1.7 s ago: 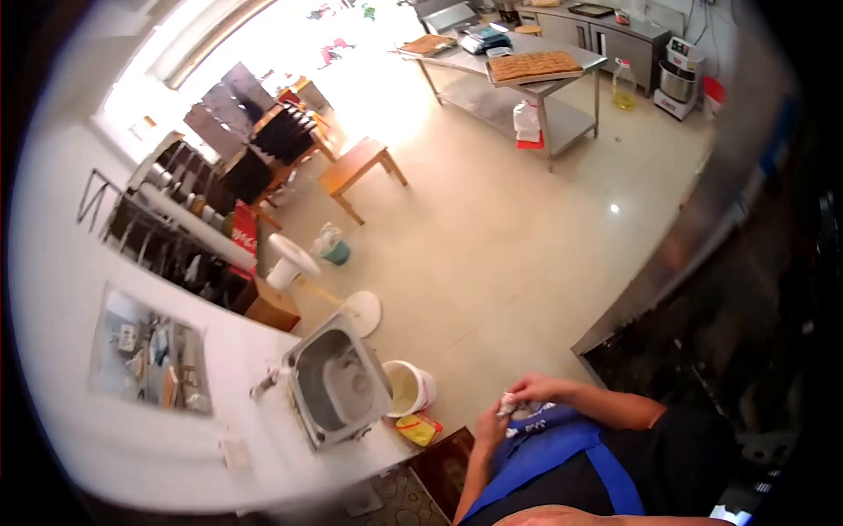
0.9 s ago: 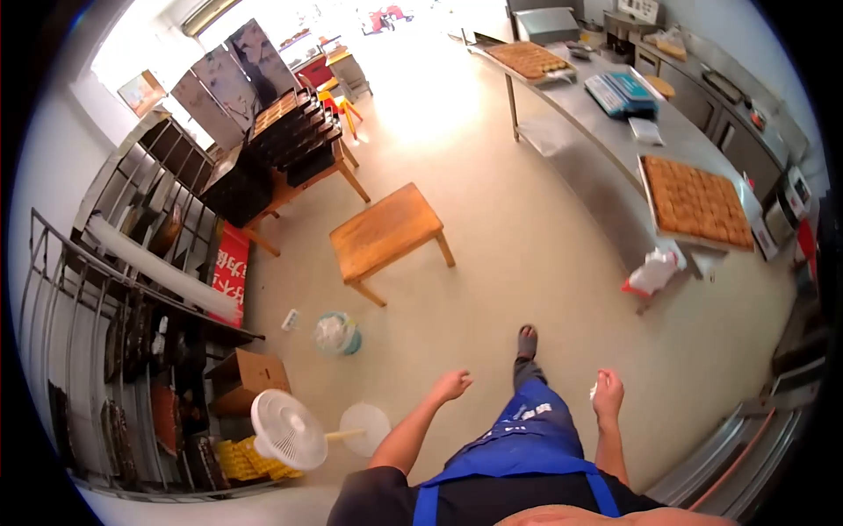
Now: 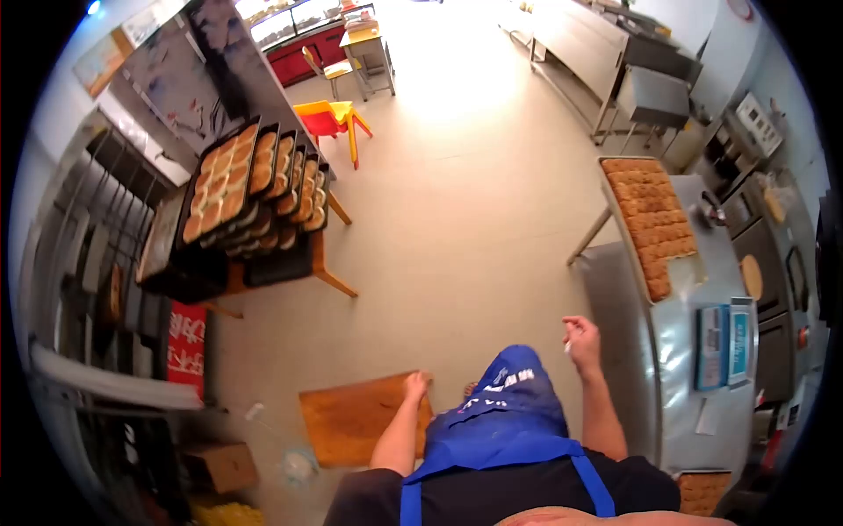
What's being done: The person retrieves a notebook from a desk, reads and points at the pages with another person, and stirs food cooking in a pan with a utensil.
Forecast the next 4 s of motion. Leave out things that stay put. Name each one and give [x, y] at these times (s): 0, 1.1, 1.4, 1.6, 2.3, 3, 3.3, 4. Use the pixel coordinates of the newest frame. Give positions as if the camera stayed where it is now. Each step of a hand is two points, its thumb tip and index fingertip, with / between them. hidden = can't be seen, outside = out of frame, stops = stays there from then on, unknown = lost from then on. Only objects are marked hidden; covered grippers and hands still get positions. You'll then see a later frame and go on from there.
left hand: [421, 375]/[421, 377] [362, 152]/[363, 158] [338, 96]/[339, 99] [326, 72]/[328, 75] [310, 49]/[302, 52] [302, 57]/[302, 58] [287, 62]/[285, 63] [285, 85]/[285, 86]
right hand: [568, 324]/[562, 323] [400, 60]/[400, 62] [385, 53]/[386, 56] [360, 44]/[362, 47] [354, 42]/[358, 40] stops

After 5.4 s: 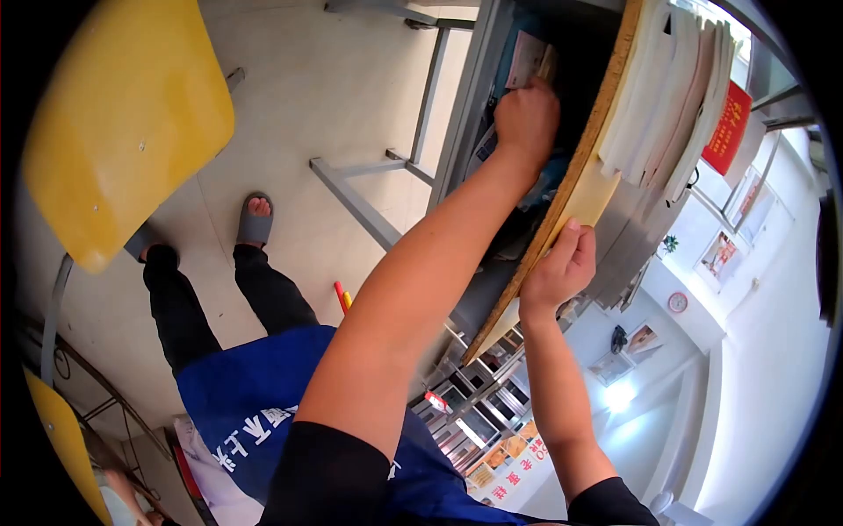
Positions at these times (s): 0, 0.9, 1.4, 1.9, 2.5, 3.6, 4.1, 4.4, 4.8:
worn cream notebook with gray stripe: [545, 63] [548, 52] [549, 43] [521, 58] [408, 66] outside [583, 443] [564, 413] [560, 404]
purple and white notebook: hidden hidden hidden hidden [479, 139] [630, 512] [565, 459] [558, 446] [529, 421]
left hand: [540, 92]/[536, 93] [576, 89]/[572, 93] [548, 63]/[531, 55] [513, 53]/[480, 29] [326, 59]/[297, 43] outside/[628, 523] [591, 474]/[580, 442] [558, 431]/[558, 413] [564, 409]/[557, 401]
right hand: [578, 223]/[559, 242] [579, 223]/[561, 242] [578, 223]/[561, 245] [577, 222]/[560, 243] [580, 221]/[561, 235] outside [560, 468]/[552, 466] [551, 457]/[549, 451] [522, 435]/[525, 424]

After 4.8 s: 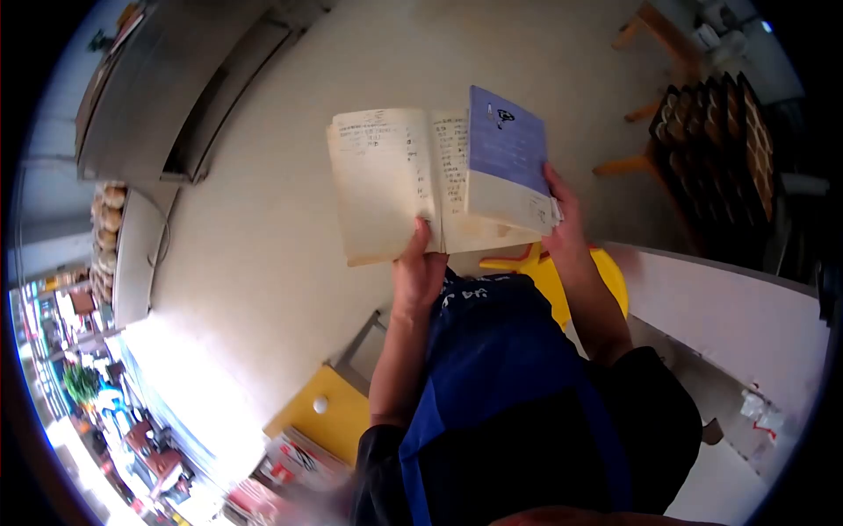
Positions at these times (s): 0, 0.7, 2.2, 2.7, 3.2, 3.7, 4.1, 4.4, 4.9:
worn cream notebook with gray stripe: [419, 181] outside outside outside outside outside outside hidden hidden
purple and white notebook: [508, 160] [546, 18] outside outside outside outside outside hidden hidden
crumpled white tissue: [557, 210] [570, 47] hidden outside outside hidden hidden hidden hidden
left hand: [418, 221]/[418, 195] outside outside outside outside outside outside unknown
right hand: [549, 170]/[521, 161] [571, 25]/[554, 13] outside outside outside outside outside unknown

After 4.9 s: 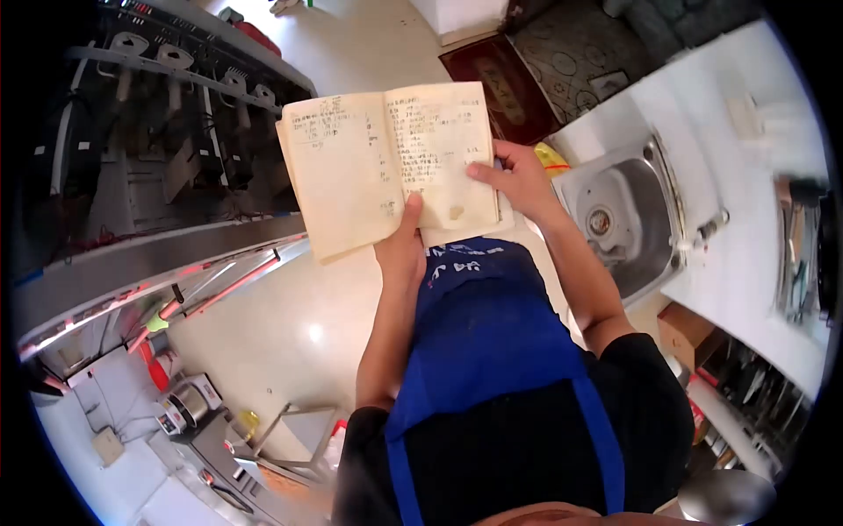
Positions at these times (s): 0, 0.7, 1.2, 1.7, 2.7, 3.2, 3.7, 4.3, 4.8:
worn cream notebook with gray stripe: [393, 166] [319, 13] outside outside outside outside outside outside outside
purple and white notebook: [487, 226] [367, 25] outside outside outside hidden hidden outside outside
left hand: [418, 197]/[389, 175] [310, 37]/[315, 43] outside outside outside outside outside outside outside
right hand: [470, 171]/[465, 158] outside outside outside outside outside outside outside outside

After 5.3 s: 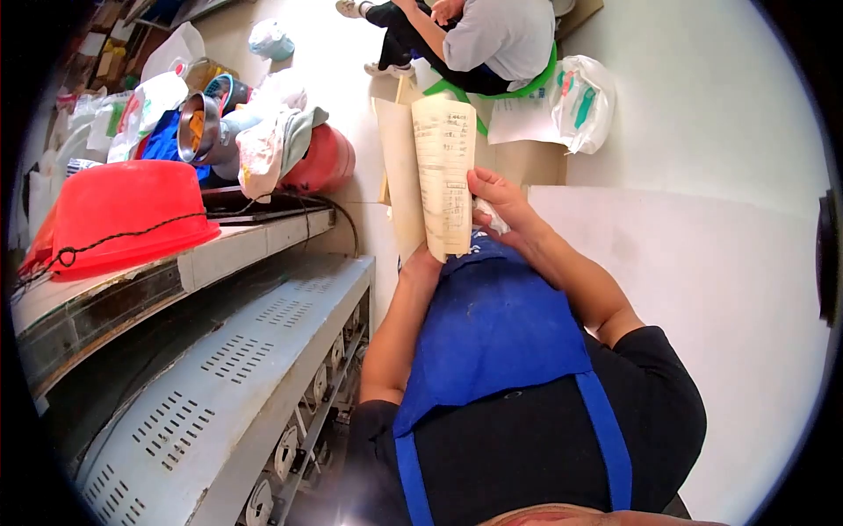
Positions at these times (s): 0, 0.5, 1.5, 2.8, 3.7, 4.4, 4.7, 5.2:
worn cream notebook with gray stripe: [398, 164] [391, 148] [404, 99] [362, 19] outside stops
purple and white notebook: [443, 174] [442, 174] [480, 119] [448, 36] [377, 10] stops
crumpled white tissue: [491, 217] [505, 210] [532, 177] [479, 64] [415, 26] [462, 22] [462, 23] [458, 17]
left hand: [425, 188]/[453, 175] [406, 187]/[429, 171] [402, 143]/[395, 118] [364, 54]/[377, 46] [370, 20]/[384, 23] [327, 32]/[346, 26] stops
right hand: [472, 172]/[453, 179] [486, 168]/[468, 169] [520, 131]/[504, 122] [475, 41]/[466, 43] [404, 4]/[397, 11] outside/[441, 3] stops

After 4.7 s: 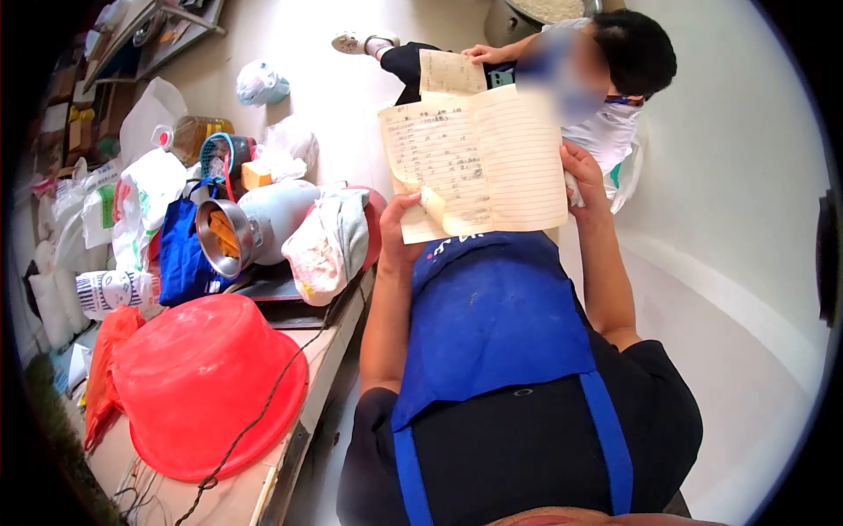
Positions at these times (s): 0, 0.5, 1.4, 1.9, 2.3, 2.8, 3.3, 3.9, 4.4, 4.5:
purple and white notebook: [476, 163] [472, 162] [452, 169] [449, 168] [452, 166] [461, 165] [472, 161] stops
crumpled white tissue: [574, 192] [572, 185] [534, 188] [537, 188] hidden hidden hidden hidden hidden hidden
left hand: [415, 196]/[427, 166] [412, 200]/[422, 167] [400, 202]/[409, 187] [400, 209]/[408, 188] [409, 206]/[407, 187] [428, 195]/[412, 165] [400, 184]/[409, 173] [392, 195]/[402, 177] stops
right hand: [562, 146]/[545, 149] [558, 143]/[541, 144] [524, 158]/[514, 139] [529, 159]/[517, 149] [532, 163]/[522, 158] [523, 163]/[519, 159] [553, 153]/[550, 143] [557, 158]/[554, 150] stops

